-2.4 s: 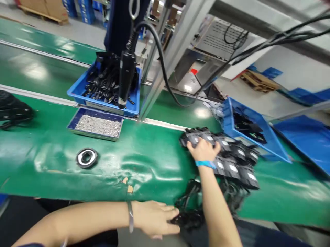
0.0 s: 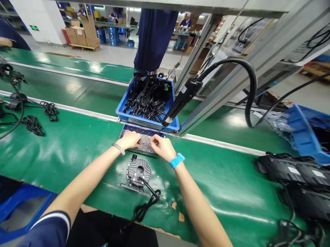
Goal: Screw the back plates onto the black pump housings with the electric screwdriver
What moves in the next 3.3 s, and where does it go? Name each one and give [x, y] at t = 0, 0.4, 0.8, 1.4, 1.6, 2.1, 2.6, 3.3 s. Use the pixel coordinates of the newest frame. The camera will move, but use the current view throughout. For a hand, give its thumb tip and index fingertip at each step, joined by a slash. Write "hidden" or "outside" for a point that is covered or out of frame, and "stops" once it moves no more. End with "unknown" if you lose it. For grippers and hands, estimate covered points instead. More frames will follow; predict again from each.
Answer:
left hand: [137, 146]/[139, 145] [139, 139]/[141, 139] [131, 141]/[134, 140] [129, 175]/[131, 176] [131, 174]/[129, 171] [137, 144]/[137, 145] [137, 138]/[137, 142] [133, 160]/[131, 161]
right hand: [150, 144]/[151, 145] [157, 176]/[157, 177] [156, 183]/[154, 186] [154, 182]/[151, 187] [153, 183]/[147, 185] [152, 147]/[150, 148] [148, 145]/[148, 147] [152, 167]/[151, 165]

